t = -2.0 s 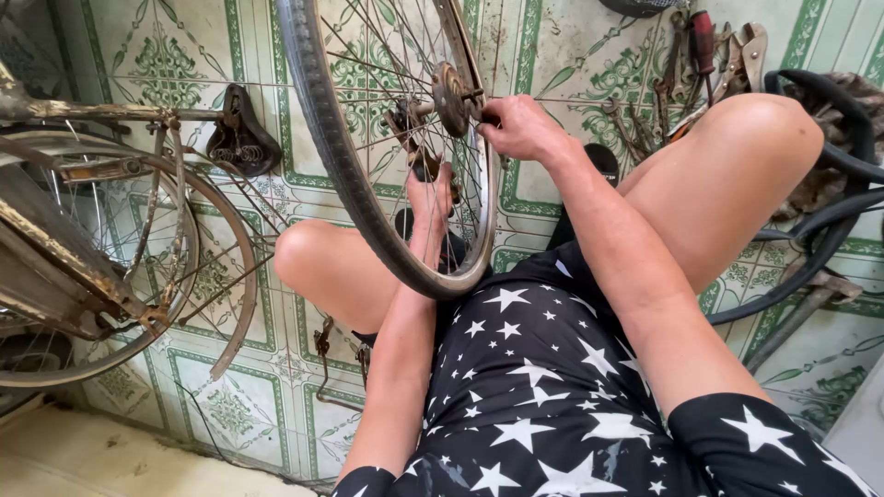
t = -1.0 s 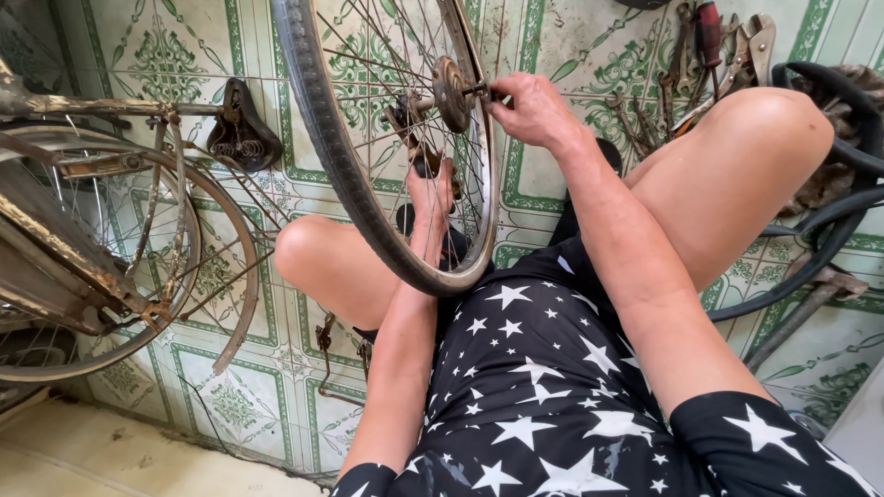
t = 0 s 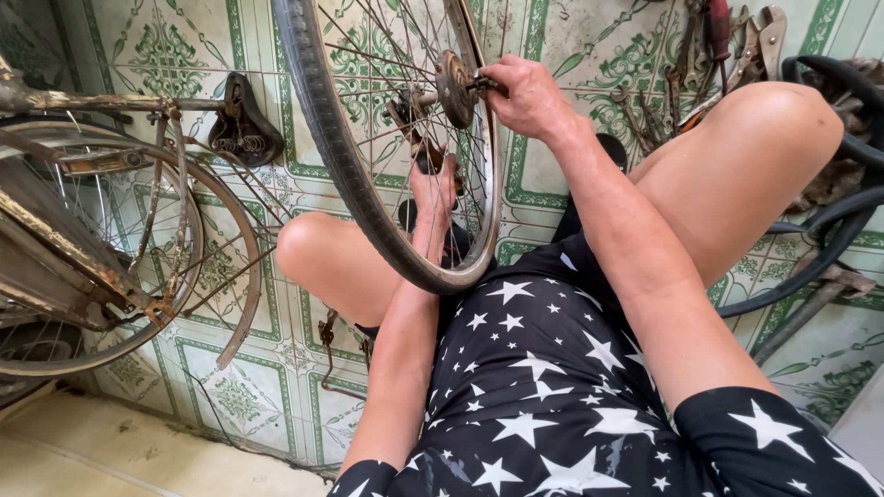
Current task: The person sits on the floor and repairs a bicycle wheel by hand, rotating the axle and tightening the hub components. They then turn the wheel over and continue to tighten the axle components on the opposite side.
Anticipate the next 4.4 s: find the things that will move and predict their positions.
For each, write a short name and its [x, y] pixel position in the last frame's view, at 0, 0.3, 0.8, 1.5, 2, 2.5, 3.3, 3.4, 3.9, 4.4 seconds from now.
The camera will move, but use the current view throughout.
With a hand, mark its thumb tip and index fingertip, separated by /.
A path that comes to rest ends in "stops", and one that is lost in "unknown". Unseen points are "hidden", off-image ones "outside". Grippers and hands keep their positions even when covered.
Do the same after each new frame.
bicycle wheel with grey tire: [406, 97] [405, 97] [407, 96] [411, 96] [416, 95] [415, 98] [466, 61] [463, 56] [431, 78] [408, 72]
rusty locking pliers: [420, 141] [419, 141] [419, 140] [421, 140] [424, 139] [421, 137] [432, 131] [424, 132] [406, 123] [421, 119]
small metal wrench: [490, 86] [492, 106] [501, 142] [497, 88] [495, 85] [490, 108] [487, 110] [486, 110] [484, 111] [500, 98]
left hand: [450, 154]/[444, 145] [450, 153]/[443, 144] [451, 151]/[443, 144] [453, 152]/[443, 143] [456, 153]/[433, 137] [438, 150]/[431, 142] [452, 149]/[435, 137] [447, 151]/[419, 136] [451, 138]/[432, 123] [443, 135]/[434, 124]
right hand: [489, 89]/[482, 75] [486, 104]/[486, 95] [489, 123]/[492, 119] [492, 93]/[488, 79] [491, 89]/[484, 74] [481, 99]/[478, 97] [497, 92]/[494, 86] [495, 97]/[497, 93] [478, 99]/[475, 91] [495, 91]/[501, 87]

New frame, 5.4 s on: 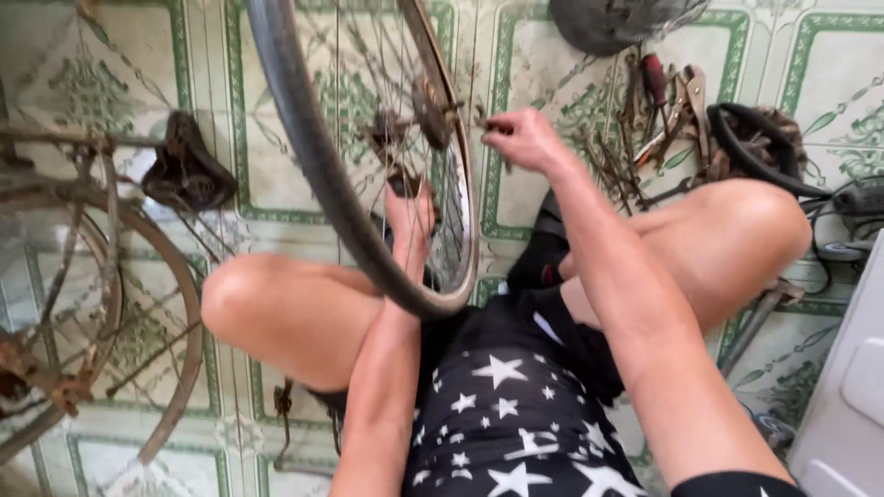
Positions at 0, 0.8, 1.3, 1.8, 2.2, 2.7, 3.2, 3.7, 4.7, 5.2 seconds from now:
bicycle wheel with grey tire: [380, 124] [386, 115] [396, 120] [402, 127] [410, 116] [415, 114] [399, 123] stops
small metal wrench: [495, 137] [488, 102] [483, 106] [483, 118] [484, 133] [482, 130] [484, 140] [486, 121] [486, 153] [496, 148]
left hand: [423, 177]/[415, 176] [435, 178]/[425, 168] [436, 178]/[426, 176] [438, 186]/[435, 187] [437, 180]/[425, 170] [440, 183]/[429, 172] [434, 180]/[423, 171] stops
right hand: [486, 140]/[489, 122] [487, 105]/[479, 89] [485, 108]/[473, 90] [482, 121]/[474, 104] [482, 131]/[475, 117] [479, 130]/[471, 123] [485, 149]/[478, 138] [482, 126]/[477, 114] [480, 142]/[471, 138] [491, 146]/[489, 139]

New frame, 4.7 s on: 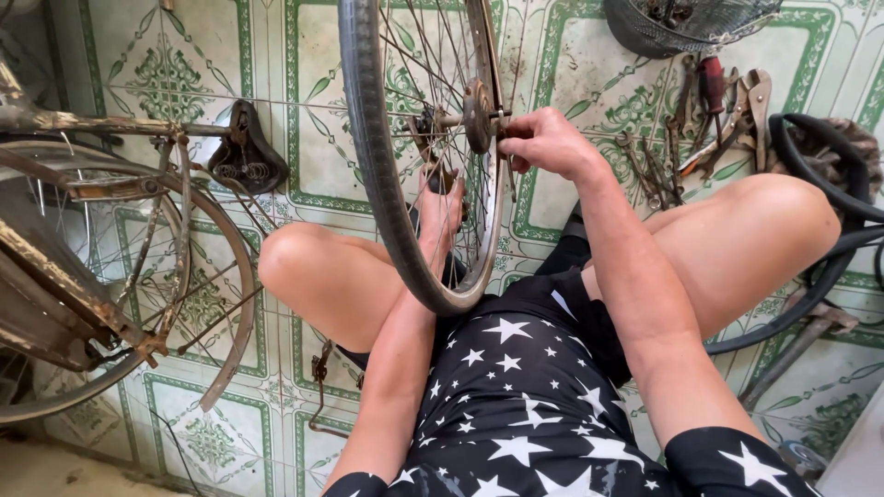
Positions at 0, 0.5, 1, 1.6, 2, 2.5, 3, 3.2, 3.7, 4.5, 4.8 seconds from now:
small metal wrench: [507, 155] [520, 149] [515, 122] [504, 141] [504, 141] [500, 149] [515, 125] [518, 119] [515, 119] [499, 151] [508, 162]
left hand: [461, 181]/[447, 168] [458, 175]/[446, 166] [460, 175]/[451, 165] [460, 175]/[445, 166] [459, 177]/[449, 167] [459, 178]/[446, 169] [458, 174]/[447, 166] [460, 176]/[447, 167] [445, 172]/[444, 166] [447, 170]/[447, 168] [461, 175]/[450, 167]
right hand: [502, 145]/[493, 140] [514, 147]/[513, 139] [506, 128]/[507, 117] [504, 139]/[494, 128] [501, 138]/[494, 133] [498, 144]/[492, 140] [512, 133]/[510, 120] [511, 124]/[507, 109] [507, 122]/[503, 110] [499, 145]/[494, 140] [505, 161]/[502, 149]

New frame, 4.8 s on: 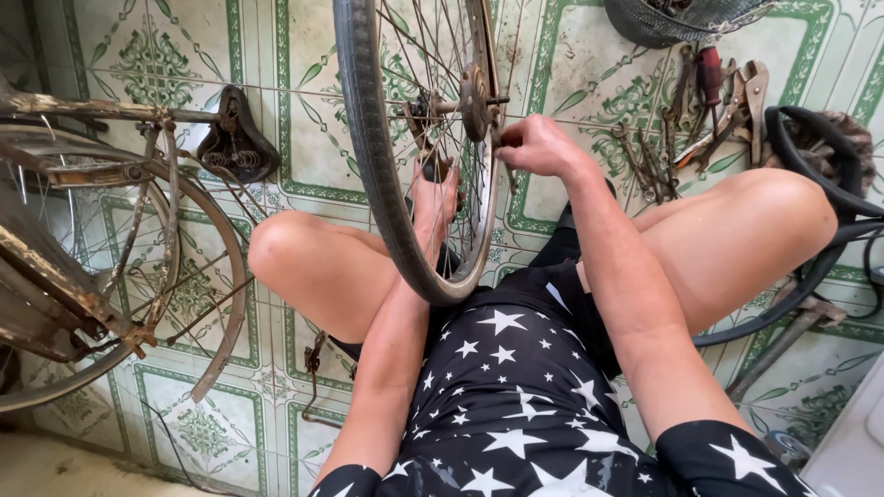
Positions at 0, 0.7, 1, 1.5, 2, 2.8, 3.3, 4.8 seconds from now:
small metal wrench: [504, 155] [512, 109] [512, 109] [508, 127] [500, 137] [514, 114] stops
left hand: [456, 168]/[446, 160] [456, 170]/[444, 160] [456, 170]/[445, 160] [457, 170]/[445, 162] [431, 159]/[434, 156] [456, 170]/[442, 160] stops
right hand: [501, 154]/[498, 142] [504, 115]/[503, 100] [504, 113]/[503, 99] [504, 126]/[501, 116] [500, 132]/[493, 121] [506, 120]/[503, 108] stops

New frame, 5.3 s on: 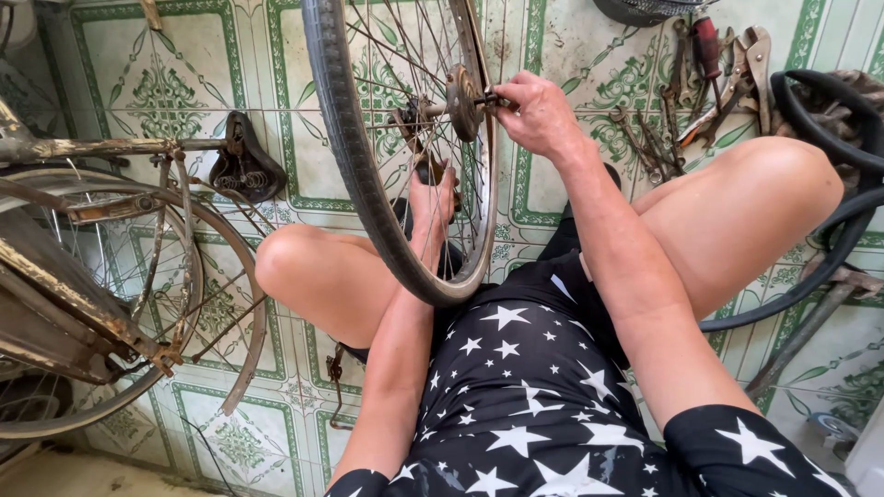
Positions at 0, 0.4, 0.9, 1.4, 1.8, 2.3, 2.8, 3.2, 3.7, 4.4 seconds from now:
bicycle wheel with grey tire: [414, 110] [415, 112] [422, 113] [425, 107] [422, 84] [423, 100] [439, 103] [441, 111] [453, 96] [429, 109]
small metal wrench: [501, 102] [499, 102] [495, 136] [496, 147] [503, 151] [503, 109] [502, 110] [498, 110] [501, 138] [509, 119]
left hand: [450, 167]/[444, 162] [448, 164]/[442, 159] [444, 163]/[437, 155] [450, 167]/[444, 161] [446, 154]/[442, 151] [442, 163]/[443, 164] [436, 161]/[446, 164] [431, 166]/[448, 167] [459, 159]/[441, 149] [449, 164]/[444, 155]
right hand: [496, 107]/[494, 95] [496, 107]/[490, 95] [494, 130]/[485, 120] [489, 129]/[486, 132] [496, 133]/[492, 128] [498, 115]/[498, 103] [497, 120]/[495, 109] [494, 121]/[490, 113] [496, 134]/[494, 132] [507, 125]/[509, 112]

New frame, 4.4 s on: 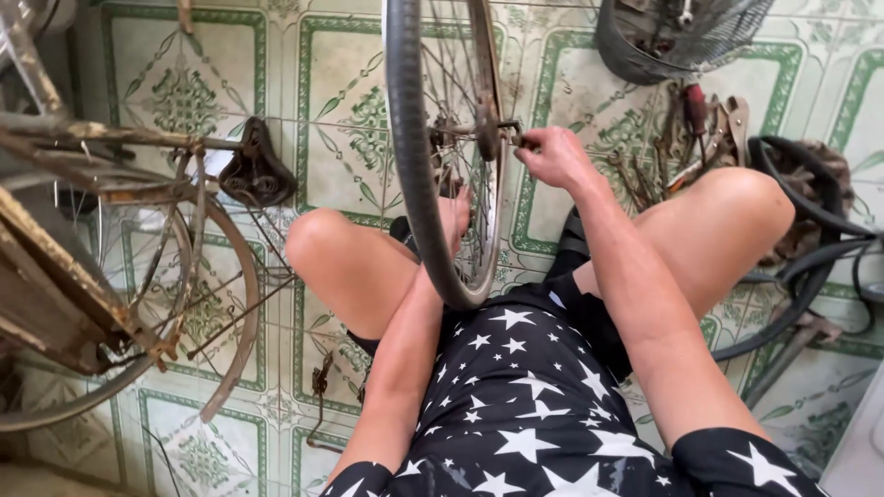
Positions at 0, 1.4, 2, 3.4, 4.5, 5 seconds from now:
small metal wrench: [522, 149] [519, 146] [512, 161] [520, 135] [522, 171] [520, 134]
right hand: [520, 154]/[521, 143] [516, 147]/[505, 138] [513, 156]/[504, 150] [518, 139]/[513, 129] [518, 167]/[517, 161] [516, 139]/[515, 130]

